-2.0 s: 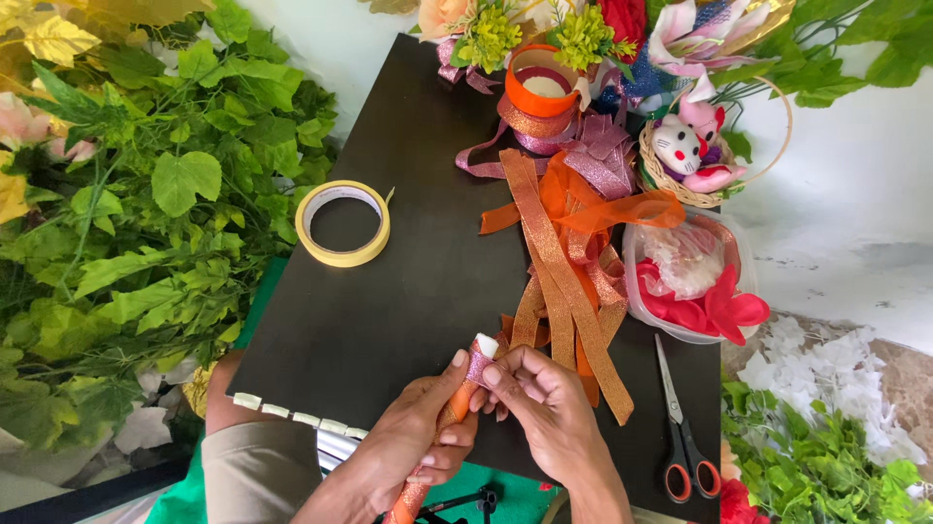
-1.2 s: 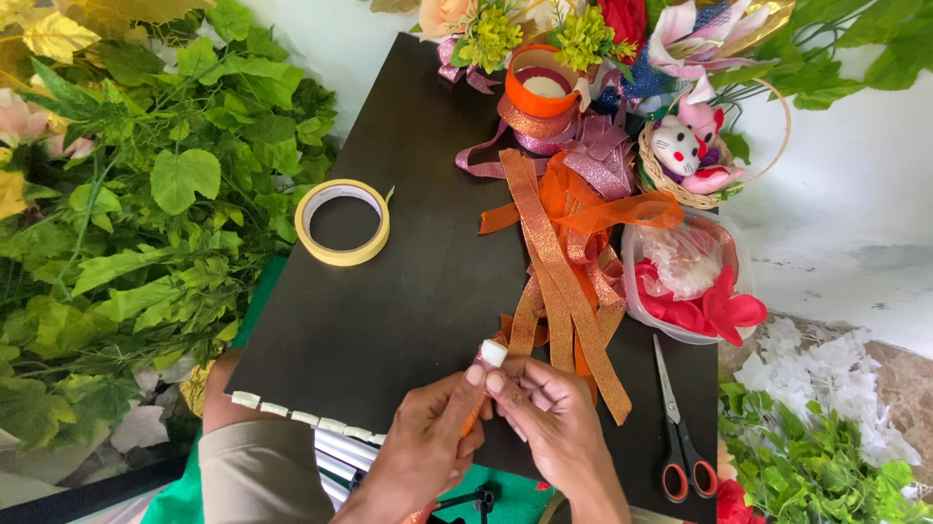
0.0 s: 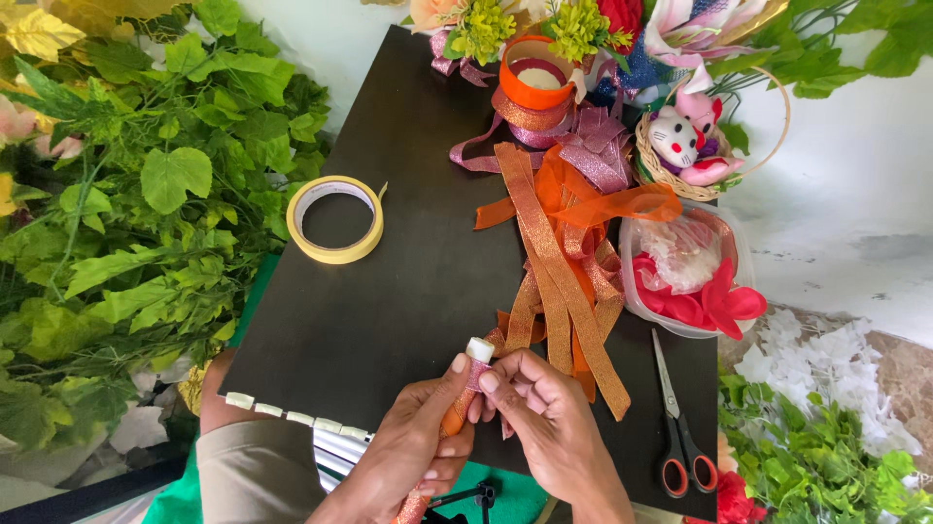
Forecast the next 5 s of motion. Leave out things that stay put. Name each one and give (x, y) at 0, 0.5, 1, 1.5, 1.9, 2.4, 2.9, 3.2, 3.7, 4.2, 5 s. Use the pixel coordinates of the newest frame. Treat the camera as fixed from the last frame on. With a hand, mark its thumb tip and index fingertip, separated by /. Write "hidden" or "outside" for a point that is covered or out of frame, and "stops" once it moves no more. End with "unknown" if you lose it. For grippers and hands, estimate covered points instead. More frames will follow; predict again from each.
orange ribbon-wrapped stick: (445, 434) (447, 437) (446, 448) (403, 459) (323, 447) (302, 450) (332, 446) (375, 444) (434, 429) stops
small piece of cream tape: (376, 440) (376, 440) (376, 440) (376, 440) (376, 440) (376, 440) (374, 442) (441, 413) (459, 360) stops
left hand: (468, 354)/(469, 420) (472, 356)/(477, 425) (477, 384)/(465, 454) (454, 386)/(436, 443) (380, 348)/(391, 387) (355, 345)/(362, 385) (366, 358)/(373, 397) (401, 364)/(411, 395) (453, 357)/(464, 392) (457, 355)/(467, 388) (460, 358)/(470, 389)
right hand: (485, 379)/(483, 398) (487, 383)/(479, 371) (482, 389)/(492, 410) (456, 397)/(446, 407) (425, 441)/(421, 461) (403, 437)/(396, 459) (401, 437)/(394, 459) (469, 423)/(466, 430) (480, 369)/(473, 379) (483, 364)/(477, 375) (475, 361)/(473, 383)

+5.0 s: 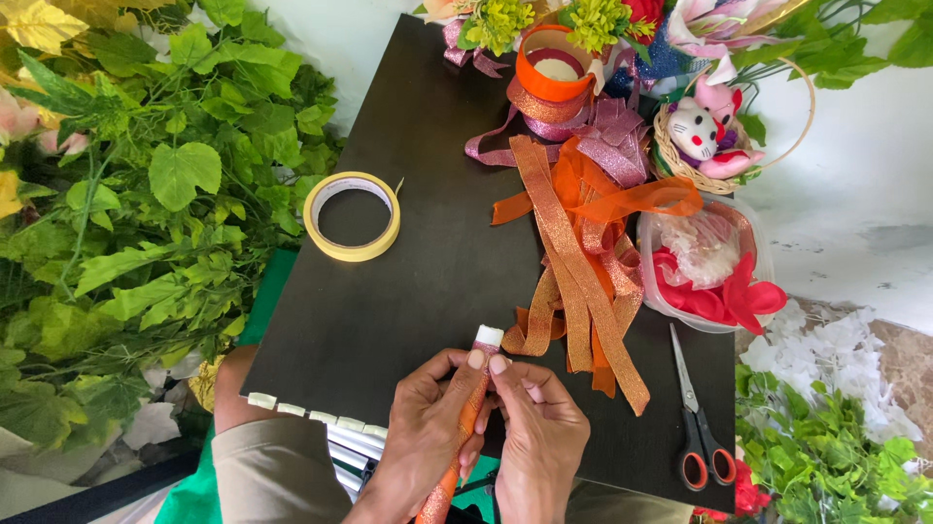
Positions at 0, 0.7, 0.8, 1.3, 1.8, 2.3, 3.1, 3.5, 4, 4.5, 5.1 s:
orange ribbon-wrapped stick: (461, 431) (464, 434) (463, 435) (457, 436) (449, 439) (455, 438) (445, 429) (396, 373) (438, 372) (434, 382) (429, 418)
short pink glitter ribbon strip: hidden hidden hidden hidden hidden hidden hidden hidden (612, 148) (628, 170) (515, 374)
small piece of cream tape: (488, 361) (488, 365) (486, 367) (483, 372) (483, 376) (486, 375) (483, 367) (445, 289) (476, 307) (477, 315) hidden
left hand: (484, 358)/(493, 389) (486, 365)/(495, 396) (484, 364)/(493, 400) (478, 359)/(482, 412) (474, 362)/(482, 445) (466, 351)/(491, 442) (467, 347)/(495, 390) (431, 270)/(453, 308) (470, 286)/(497, 319) (465, 291)/(511, 329) (471, 342)/(468, 398)
right hand: (497, 360)/(494, 382) (493, 367)/(491, 387) (492, 368)/(489, 387) (489, 373)/(494, 381) (495, 386)/(471, 379) (495, 374)/(480, 400) (503, 384)/(483, 359) (610, 232)/(614, 219) (603, 159)/(611, 159) (619, 157)/(618, 145) (517, 365)/(515, 370)

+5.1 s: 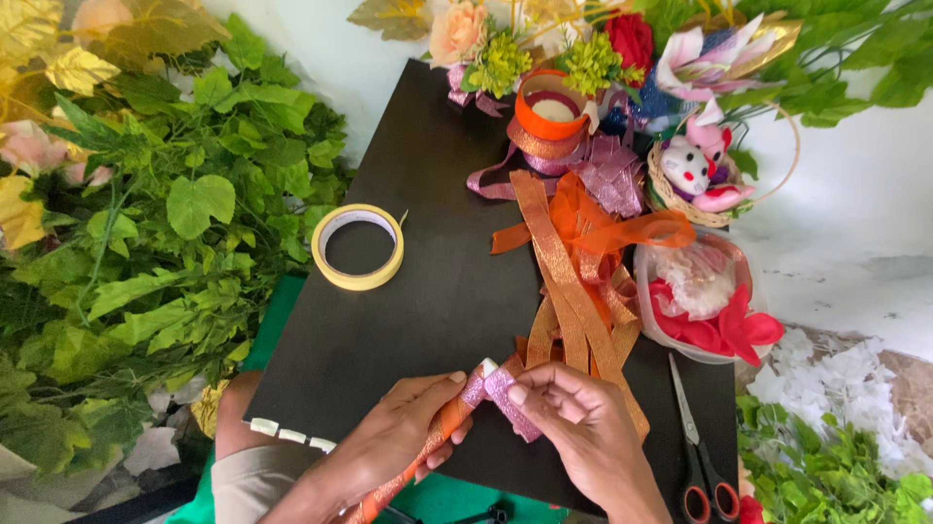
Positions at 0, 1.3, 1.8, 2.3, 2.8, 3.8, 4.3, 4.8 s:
orange ribbon-wrapped stick: (426, 447) (405, 455) (415, 465) (409, 468) (403, 472) (314, 460) (313, 454) (362, 456)
short pink glitter ribbon strip: (512, 403) (510, 408) (505, 413) (509, 419) (503, 419) (457, 395) (457, 393) (492, 461)
small piece of cream tape: (374, 460) (374, 460) (374, 460) (374, 460) (374, 460) (374, 460) (374, 477) (508, 451)
left hand: (468, 371)/(465, 427) (495, 384)/(455, 433) (488, 393)/(473, 422) (501, 403)/(475, 444) (497, 400)/(457, 439) (444, 369)/(431, 407) (446, 368)/(430, 407) (489, 435)/(439, 456)
right hand: (514, 393)/(512, 399) (507, 390)/(509, 410) (502, 398)/(505, 406) (504, 402)/(506, 411) (503, 403)/(506, 412) (388, 462)/(386, 467) (392, 478)/(389, 486) (524, 447)/(521, 450)

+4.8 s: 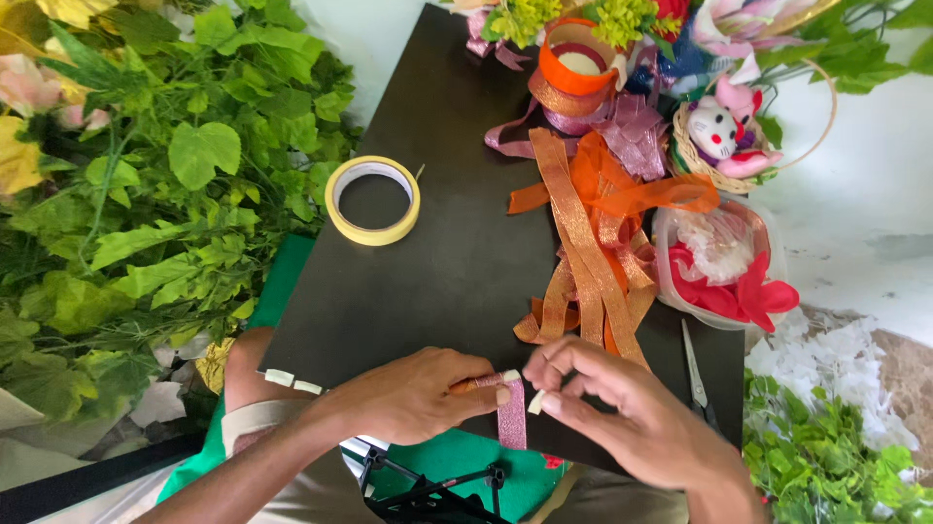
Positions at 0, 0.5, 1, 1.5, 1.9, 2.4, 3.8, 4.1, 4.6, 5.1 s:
orange ribbon-wrapped stick: (382, 406) (382, 405) (383, 407) (385, 406) (384, 409) (384, 410) (377, 418) (379, 422) (382, 421) (391, 429)
short pink glitter ribbon strip: (512, 415) (513, 416) (513, 418) (513, 419) (514, 420) (513, 421) (514, 418) (515, 419) (514, 419) (519, 383)
small piece of cream tape: (536, 402) (517, 384) (521, 385) (518, 388) (516, 386) (513, 385) (506, 378) (507, 370) (508, 358) (510, 345)
left hand: (509, 390)/(458, 409) (521, 396)/(461, 409) (521, 396)/(463, 410) (526, 396)/(463, 409) (525, 392)/(465, 411) (522, 390)/(468, 418) (514, 392)/(479, 414) (515, 363)/(485, 403) (519, 375)/(476, 408) (511, 338)/(482, 386)
right hand: (547, 401)/(542, 404) (518, 383)/(523, 391) (524, 380)/(522, 386) (514, 387)/(524, 391) (514, 388)/(525, 387) (512, 391)/(508, 387) (515, 395)/(489, 365) (513, 395)/(492, 368) (513, 396)/(497, 379) (513, 376)/(505, 363)

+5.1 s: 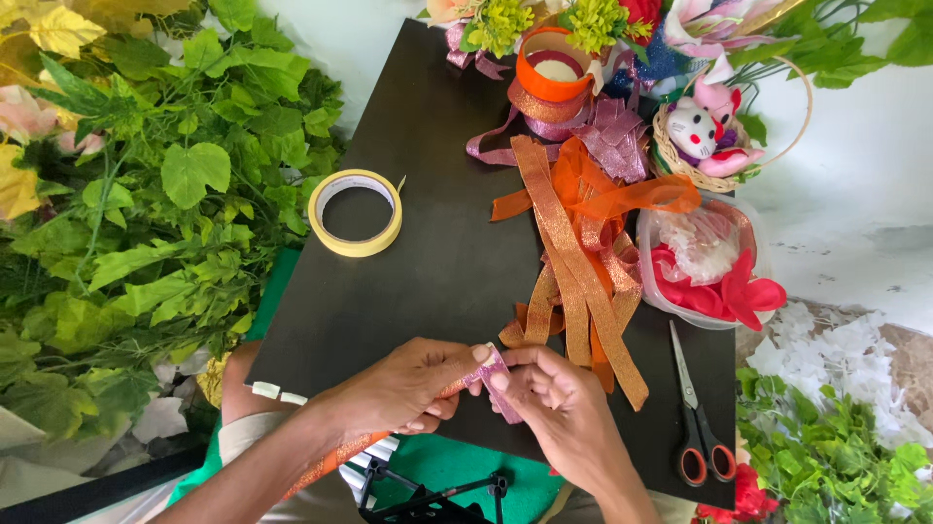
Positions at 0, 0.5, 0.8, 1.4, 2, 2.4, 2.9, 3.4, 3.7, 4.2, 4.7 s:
orange ribbon-wrapped stick: (372, 437) (372, 437) (390, 444) (413, 449) (433, 453) (436, 444) (430, 438) (457, 439) (445, 440) stops
short pink glitter ribbon strip: (500, 389) (495, 376) (496, 375) (499, 372) (506, 366) (506, 364) (495, 360) (510, 361) (510, 357) (503, 362) (492, 360)
left hand: (490, 344)/(463, 392) (484, 331)/(460, 382) (491, 336)/(473, 394) (491, 348)/(484, 407) (502, 365)/(486, 422) (492, 342)/(487, 402) (492, 339)/(481, 402) (499, 338)/(506, 417) (502, 351)/(497, 406) (494, 339)/(487, 398) (491, 340)/(492, 405)
right hand: (494, 382)/(488, 369) (497, 364)/(495, 382) (493, 366)/(492, 383) (501, 376)/(504, 389) (505, 378)/(495, 377) (513, 369)/(518, 385) (502, 363)/(509, 379) (517, 365)/(496, 365) (509, 362)/(497, 367) (509, 364)/(508, 384) (500, 365)/(479, 348)

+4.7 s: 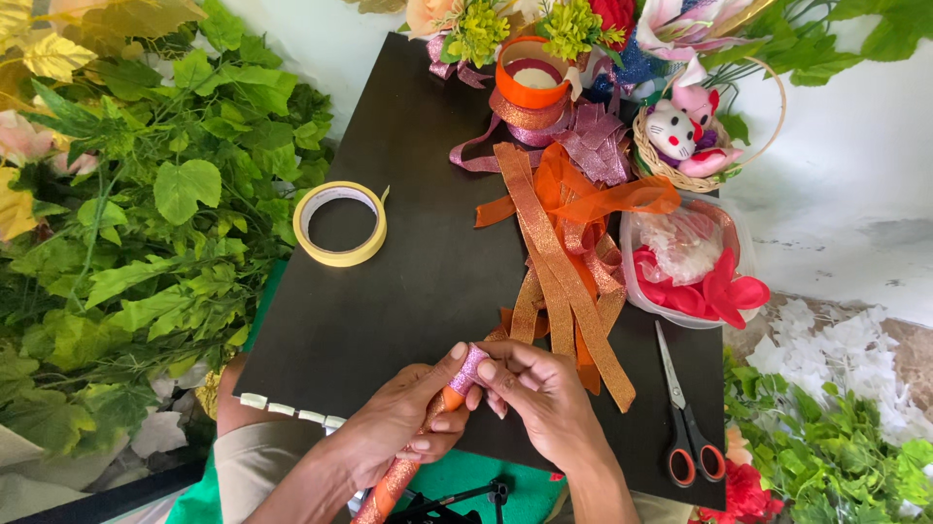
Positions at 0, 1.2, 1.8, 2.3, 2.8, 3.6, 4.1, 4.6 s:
orange ribbon-wrapped stick: (420, 442) (427, 443) (441, 441) (428, 443) (438, 442) (436, 446) (435, 454) (348, 454)
short pink glitter ribbon strip: (472, 364) (478, 362) (488, 356) (483, 356) (482, 362) (484, 373) (479, 374) (414, 362)
left hand: (469, 344)/(472, 408) (473, 347)/(469, 408) (481, 359)/(479, 414) (468, 350)/(464, 408) (471, 349)/(474, 410) (474, 357)/(470, 426) (472, 381)/(480, 432) (410, 359)/(418, 404)
right hand: (480, 368)/(462, 352) (488, 368)/(491, 381) (493, 366)/(475, 351) (492, 370)/(485, 366) (495, 368)/(495, 388) (494, 381)/(482, 353) (477, 382)/(464, 389) (448, 411)/(438, 414)

